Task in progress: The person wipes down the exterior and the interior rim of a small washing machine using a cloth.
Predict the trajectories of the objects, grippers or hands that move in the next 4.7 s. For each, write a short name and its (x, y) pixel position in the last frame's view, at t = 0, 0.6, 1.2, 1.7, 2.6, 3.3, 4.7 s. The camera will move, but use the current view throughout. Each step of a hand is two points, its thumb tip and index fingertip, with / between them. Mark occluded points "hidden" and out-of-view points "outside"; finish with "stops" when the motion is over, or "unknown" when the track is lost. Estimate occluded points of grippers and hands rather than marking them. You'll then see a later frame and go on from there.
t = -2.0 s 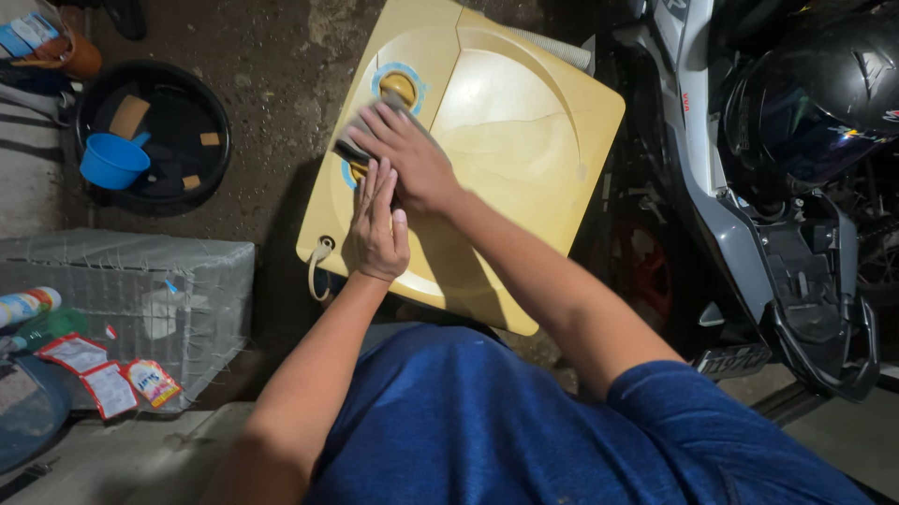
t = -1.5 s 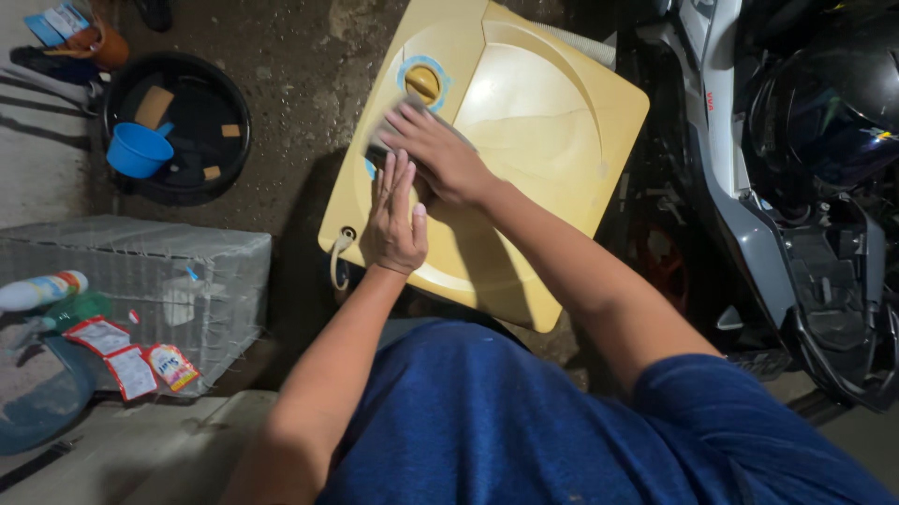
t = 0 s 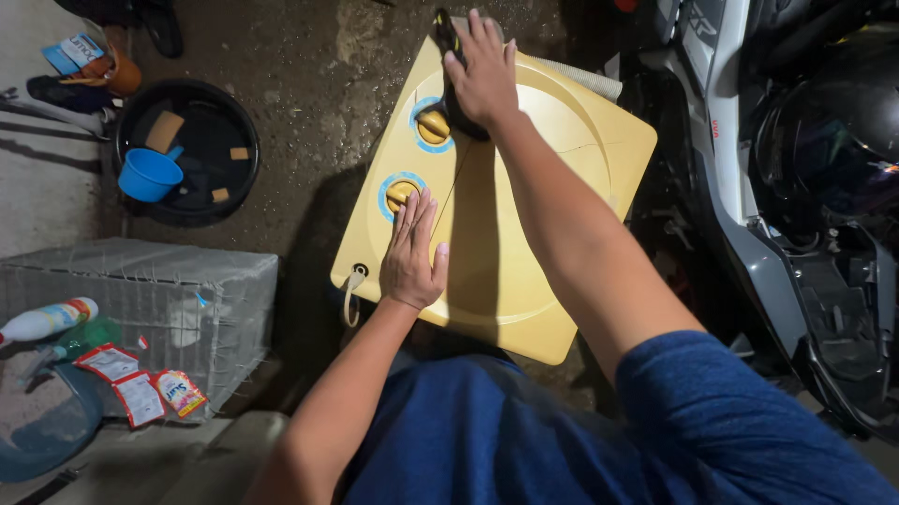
gray cloth with yellow and black patches: (455, 67) (555, 99) (439, 172) (415, 247) (599, 238) (476, 223) (255, 261)
left hand: (441, 243)/(431, 198) (436, 245)/(424, 203) (285, 245)/(266, 207) (310, 281)/(308, 243) (496, 298)/(496, 260) (512, 321)/(499, 308) (96, 423)/(49, 396)
right hand: (448, 58)/(458, 18) (530, 116)/(555, 82) (402, 212)/(409, 176) (360, 330)/(343, 299) (604, 283)/(632, 263) (540, 311)/(523, 290) (144, 397)/(123, 390)

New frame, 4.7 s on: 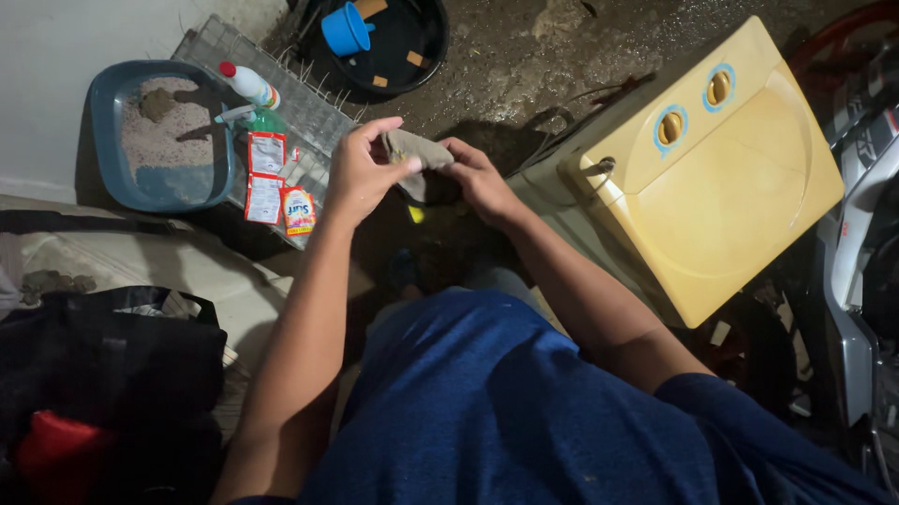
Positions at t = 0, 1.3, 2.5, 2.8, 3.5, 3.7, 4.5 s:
gray cloth with yellow and black patches: (419, 160) (296, 132) (245, 136) (291, 188) stops
small yellow washing machine: (709, 171) (709, 171) (709, 171) (709, 171) (709, 171) (709, 171) (717, 228)
left hand: (415, 161)/(404, 119) (276, 94)/(264, 114) (272, 146)/(257, 122) (377, 163)/(382, 138) (583, 247)/(597, 239) (616, 250)/(629, 239) (707, 170)/(729, 152)
right hand: (439, 169)/(427, 155) (341, 128)/(353, 138) (333, 155)/(339, 147) (415, 178)/(421, 172) (575, 331)/(558, 326) (573, 324)/(555, 315) (589, 313)/(576, 312)

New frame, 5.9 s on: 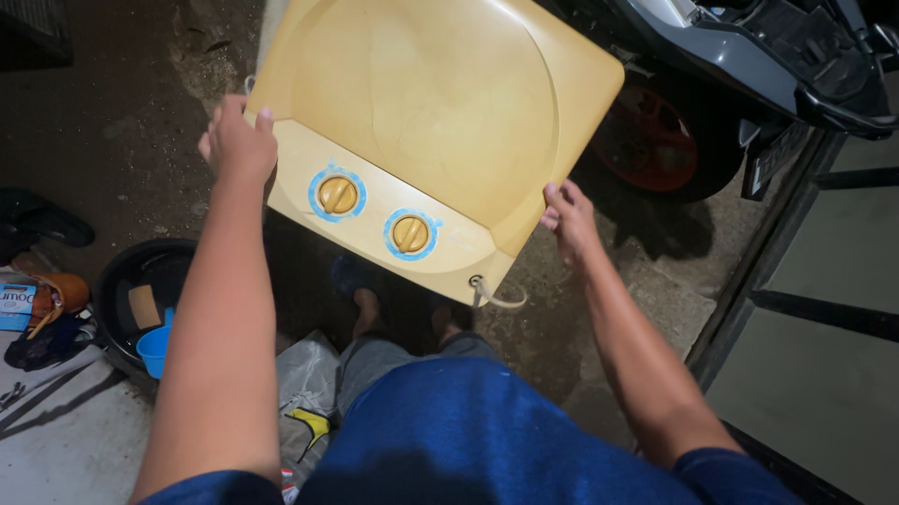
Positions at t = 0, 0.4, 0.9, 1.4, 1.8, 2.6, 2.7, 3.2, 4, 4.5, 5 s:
small yellow washing machine: (435, 123) (394, 105) (334, 83) (291, 21) outside outside outside outside outside stops
left hand: (266, 115)/(248, 105) (249, 178)/(230, 177) (245, 203)/(226, 206) (242, 160)/(228, 157) (217, 132)/(215, 136) (216, 74)/(196, 88) (217, 61)/(200, 76) (201, 74)/(178, 88) (269, 148)/(236, 120) (307, 232)/(284, 208) (234, 345)/(182, 349)
right hand: (548, 185)/(541, 182) (535, 129)/(529, 117) (468, 32)/(466, 20) outside outside outside outside outside (388, 132)/(387, 122) (359, 222)/(353, 208) (263, 342)/(215, 343)

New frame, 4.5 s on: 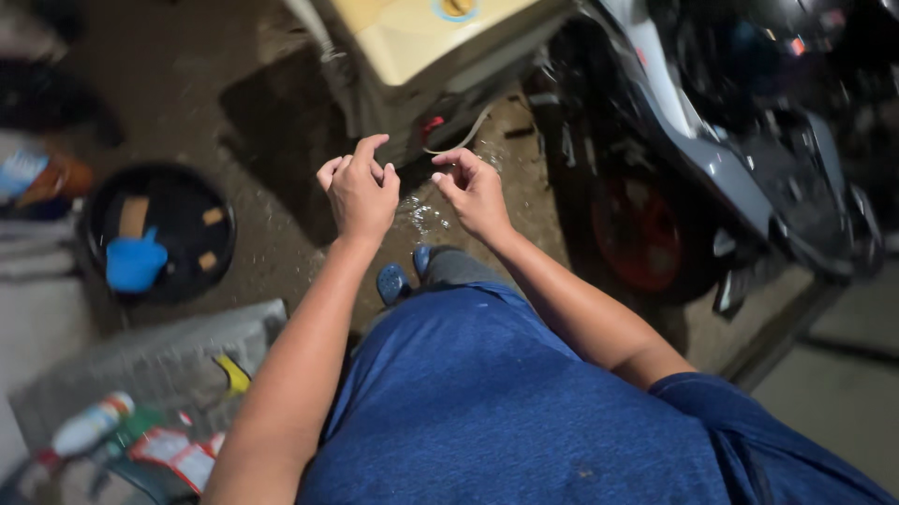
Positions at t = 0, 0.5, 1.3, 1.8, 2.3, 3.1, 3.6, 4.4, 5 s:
gray cloth with yellow and black patches: (214, 382) (214, 382) (214, 382) (179, 363) (135, 384) (297, 198) (405, 138) (433, 64) (463, 45)
left hand: (391, 168)/(386, 140) (280, 230)/(242, 207) (107, 376)/(101, 375) (98, 368)/(107, 365) (86, 362)/(79, 361) (238, 212)/(231, 204) (342, 113)/(350, 104) outside outside
right hand: (436, 177)/(436, 166) (308, 237)/(275, 214) (95, 365)/(63, 355) (86, 358)/(67, 343) (94, 353)/(72, 341) (262, 212)/(282, 183) (439, 116)/(448, 106) (439, 25)/(458, 23) outside

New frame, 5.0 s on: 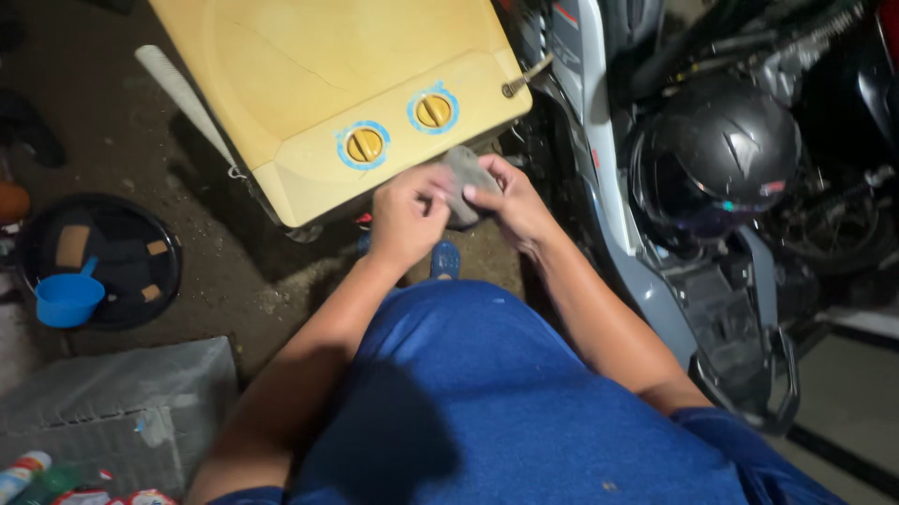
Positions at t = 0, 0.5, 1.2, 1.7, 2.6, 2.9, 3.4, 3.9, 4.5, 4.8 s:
gray cloth with yellow and black patches: (466, 182) (424, 170) (392, 108) (389, 103) (404, 123) (459, 107) (403, 138) (464, 94) (460, 74) (453, 54)
left hand: (454, 200)/(457, 174) (419, 148)/(399, 131) (342, 135)/(325, 108) (344, 132)/(326, 106) (344, 129)/(324, 103) stops
right hand: (465, 192)/(466, 174) (437, 146)/(441, 126) (365, 118)/(358, 74) (367, 116)/(355, 72) (382, 158)/(378, 107) (468, 133)/(446, 96) (407, 165)/(376, 139) (462, 111)/(451, 72) (447, 107)/(442, 72) (439, 82)/(438, 46)

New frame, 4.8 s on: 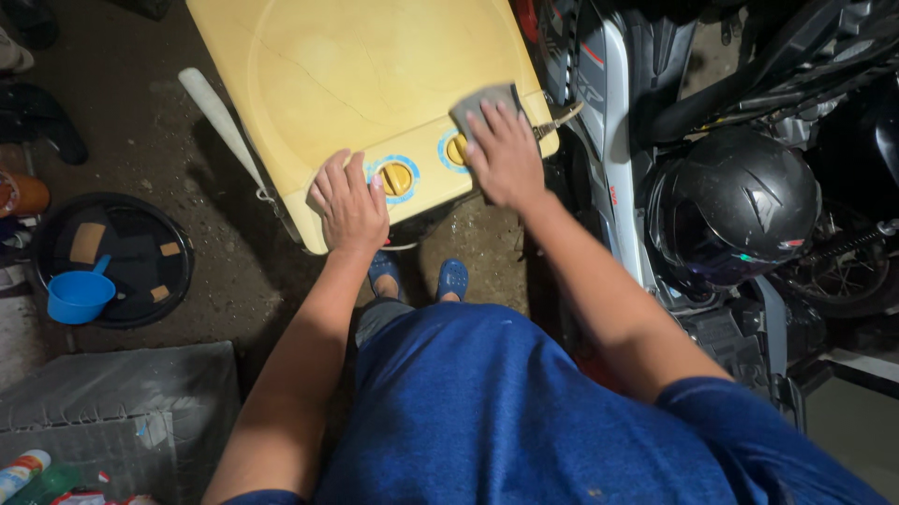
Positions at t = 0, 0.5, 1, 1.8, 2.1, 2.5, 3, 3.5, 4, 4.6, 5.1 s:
gray cloth with yellow and black patches: (486, 121) (513, 101) (508, 111) (486, 128) (470, 109) (490, 136) (503, 93) (512, 78) (439, 129) (526, 71) (439, 167)
right hand: (470, 146)/(472, 112) (467, 116)/(512, 79) (488, 132)/(506, 96) (489, 143)/(475, 124) (468, 126)/(453, 111) (487, 165)/(478, 137) (494, 110)/(493, 75) (500, 88)/(509, 59) (445, 142)/(430, 138) (515, 83)/(516, 62) (444, 196)/(426, 179)

